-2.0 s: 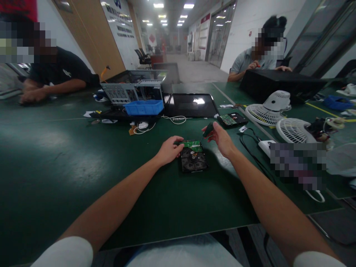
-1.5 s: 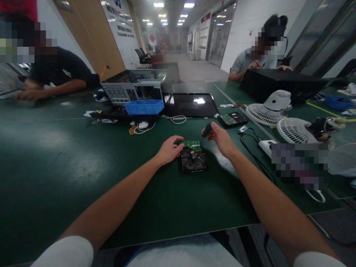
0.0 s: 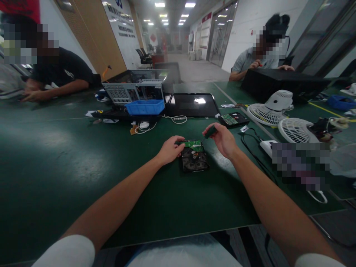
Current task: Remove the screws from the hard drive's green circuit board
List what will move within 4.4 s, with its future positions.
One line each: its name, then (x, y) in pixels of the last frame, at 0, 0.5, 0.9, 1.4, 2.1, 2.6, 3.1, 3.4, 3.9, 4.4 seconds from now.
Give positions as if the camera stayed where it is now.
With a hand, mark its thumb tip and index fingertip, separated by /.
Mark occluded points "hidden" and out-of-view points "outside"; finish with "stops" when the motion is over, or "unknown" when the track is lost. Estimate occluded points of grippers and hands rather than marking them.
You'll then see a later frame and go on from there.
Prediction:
dark green screwdriver: (209, 133) (208, 133) (209, 132) (208, 133) (207, 131) (206, 132) (206, 132) (210, 130) (217, 127) (221, 127)
hard drive with green circuit board: (194, 156) (194, 156) (194, 156) (194, 156) (194, 155) (196, 153) (196, 154) (198, 154) (199, 149) (195, 148)
left hand: (185, 145)/(185, 140) (185, 144)/(185, 139) (185, 145)/(185, 139) (186, 144)/(185, 139) (185, 144)/(185, 140) (184, 146)/(186, 141) (181, 154)/(185, 145) (183, 155)/(186, 147) (187, 155)/(185, 150) (150, 136)/(154, 134)
right hand: (215, 122)/(208, 129) (212, 123)/(206, 128) (215, 121)/(207, 130) (211, 124)/(208, 130) (212, 122)/(205, 128) (211, 123)/(204, 127) (212, 123)/(205, 127) (219, 119)/(210, 125) (228, 116)/(218, 122) (235, 114)/(224, 122)

